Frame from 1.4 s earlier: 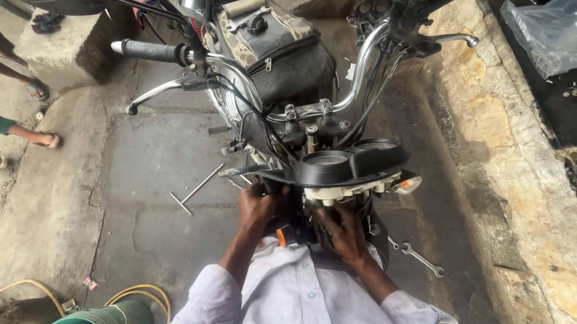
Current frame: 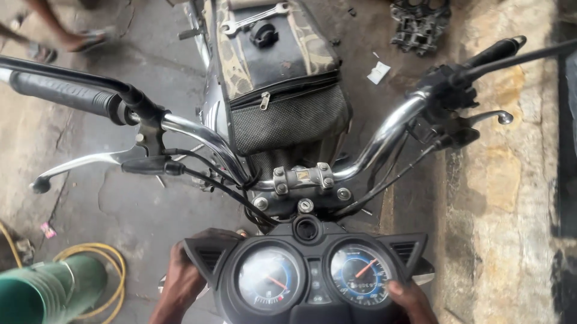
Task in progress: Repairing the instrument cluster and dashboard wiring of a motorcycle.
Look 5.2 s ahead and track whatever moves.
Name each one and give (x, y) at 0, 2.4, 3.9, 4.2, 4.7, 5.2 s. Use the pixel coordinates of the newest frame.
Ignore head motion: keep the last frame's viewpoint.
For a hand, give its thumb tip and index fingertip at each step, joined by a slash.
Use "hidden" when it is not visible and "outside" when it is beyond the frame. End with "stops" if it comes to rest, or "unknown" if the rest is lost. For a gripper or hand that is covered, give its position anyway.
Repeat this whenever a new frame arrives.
black twin-dial instrument cluster: (308, 274) (325, 248) (309, 242) (302, 238) (314, 248) (313, 249)
right hand: (410, 290)/(396, 284) (537, 244)/(508, 223) (294, 241)/(299, 193) (292, 228)/(293, 200) (305, 201)/(283, 185) (309, 222)/(293, 184)

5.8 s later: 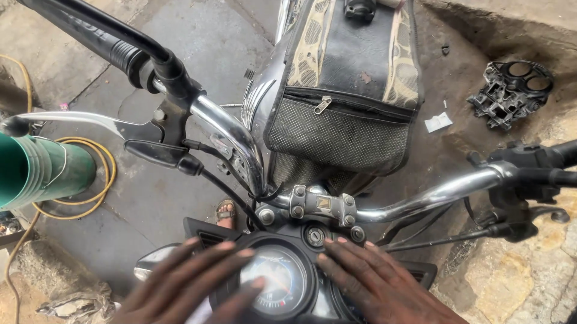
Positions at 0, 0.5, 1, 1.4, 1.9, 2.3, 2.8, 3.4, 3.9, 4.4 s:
black twin-dial instrument cluster: (311, 283) (316, 272) (316, 282) (319, 282) (322, 280) (322, 281) (320, 277) (297, 286) (305, 288) (309, 282)
small black rubber ring: (315, 237) (315, 237) (324, 241) (329, 239) (326, 241) (327, 237) (320, 241) (302, 233) (308, 245) (311, 236)
left hand: (237, 311)/(255, 274) (250, 306)/(284, 279) (288, 270)/(301, 264) (301, 256)/(321, 252) (305, 258)/(317, 252) (303, 252)/(320, 250) unknown
right hand: outside/(327, 255) (358, 318)/(348, 265) outside/(362, 308) (370, 323)/(368, 301) (358, 317)/(358, 300) outside/(356, 299) (367, 306)/(359, 265) (306, 244)/(305, 230) (312, 254)/(310, 244) (316, 246)/(305, 228)

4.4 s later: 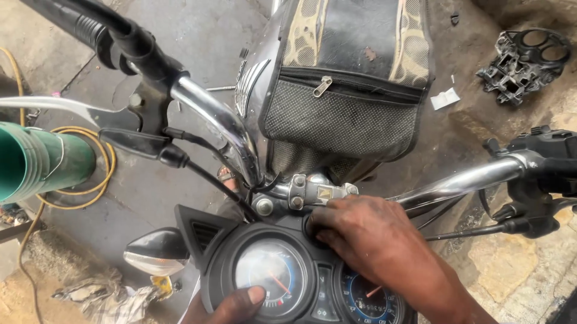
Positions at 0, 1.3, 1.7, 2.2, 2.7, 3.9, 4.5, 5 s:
black twin-dial instrument cluster: (314, 274) (305, 285) (308, 285) (307, 283) (307, 276) (315, 281) (317, 270) (319, 270)
small black rubber ring: (314, 228) (311, 233) (311, 236) (316, 233) (311, 230) (322, 231) (326, 230) (328, 229)
left hand: (253, 290)/(250, 252) (251, 271)/(250, 251) (252, 276)/(250, 251) (243, 265)/(242, 244) (244, 264)/(240, 245) (271, 297)/(303, 263) (305, 244)/(320, 239) (279, 246)/(302, 241)
right hand: (320, 238)/(308, 219) (350, 247)/(309, 221) (347, 247)/(311, 223) (359, 251)/(309, 239) (332, 238)/(315, 230) (353, 312)/(353, 293) (367, 316)/(348, 290) (354, 321)/(343, 298)

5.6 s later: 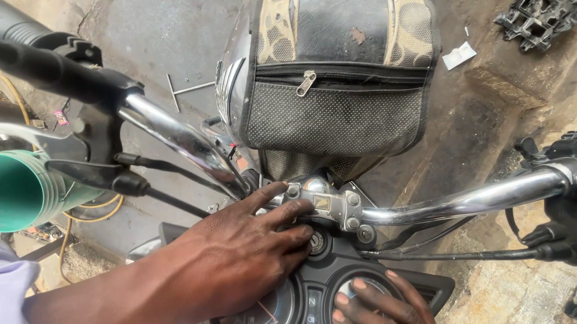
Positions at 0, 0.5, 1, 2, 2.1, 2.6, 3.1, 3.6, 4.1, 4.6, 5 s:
black twin-dial instrument cluster: (314, 288) (315, 287) (321, 277) (299, 292) (305, 285) (313, 289) (307, 295) (306, 297) (306, 306) (306, 302) (306, 297)
small black rubber ring: (316, 242) (319, 248) (327, 238) (302, 243) (302, 248) (309, 240) (308, 250) (307, 247) (305, 255) (301, 255) (302, 249)
left hand: (272, 272)/(302, 256) (301, 276)/(304, 252) (316, 280)/(309, 259) unknown
right hand: (338, 323)/(336, 314) outside/(342, 323) (342, 316)/(346, 310) (322, 254)/(324, 232) (309, 251)/(312, 228) (318, 238)/(316, 221) (315, 242)/(319, 224) (324, 238)/(312, 227) (314, 262)/(305, 243) (318, 269)/(315, 255) (317, 265)/(314, 250)

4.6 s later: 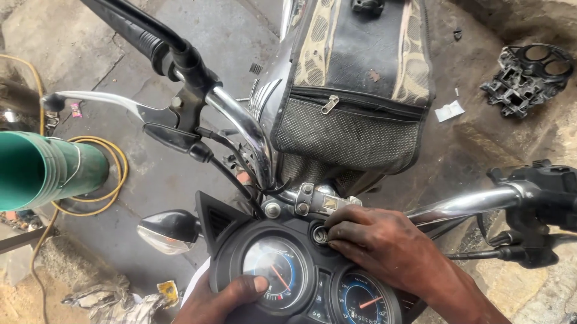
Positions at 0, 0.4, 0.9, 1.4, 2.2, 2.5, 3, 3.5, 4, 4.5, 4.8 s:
black twin-dial instrument cluster: (316, 279) (315, 275) (316, 278) (317, 277) (317, 278) (315, 274) (316, 275) (313, 275) (311, 278) (312, 277) (309, 269)
small black rubber ring: (320, 233) (321, 229) (320, 232) (318, 231) (319, 234) (317, 229) (320, 232) (316, 229) (315, 232) (317, 231) (323, 217)
right hand: (333, 247)/(330, 237) (332, 243)/(330, 233) (328, 246)/(322, 235) (332, 241)/(328, 240) (331, 245)/(330, 235) (325, 245)/(326, 233) (330, 243)/(330, 235) (325, 243)/(325, 234) (321, 247)/(316, 233) (320, 247)/(316, 233) (329, 232)/(330, 225)

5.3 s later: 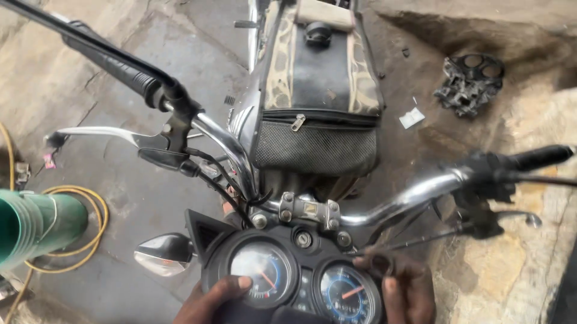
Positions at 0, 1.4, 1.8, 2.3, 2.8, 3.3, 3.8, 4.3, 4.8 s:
black twin-dial instrument cluster: (305, 281) (304, 258) (291, 287) (290, 312) (293, 322) outside outside outside outside
small black rubber ring: (380, 265) (434, 245) (406, 267) (298, 258) (300, 272) (299, 274) (295, 278) (298, 272) (297, 272)
left hand: (244, 270)/(251, 257) (232, 245)/(245, 247) (221, 277)/(231, 262) outside (309, 260)/(291, 249) (296, 280)/(294, 270) (287, 265)/(289, 266) (294, 271)/(293, 263) (291, 277)/(290, 266)
right hand: (392, 275)/(387, 264) (451, 255)/(435, 250) (411, 276)/(408, 269) (300, 259)/(303, 246) (305, 271)/(312, 261) (304, 275)/(312, 270) (305, 279)/(307, 271) (305, 274)/(311, 267) (301, 276)/(302, 255)

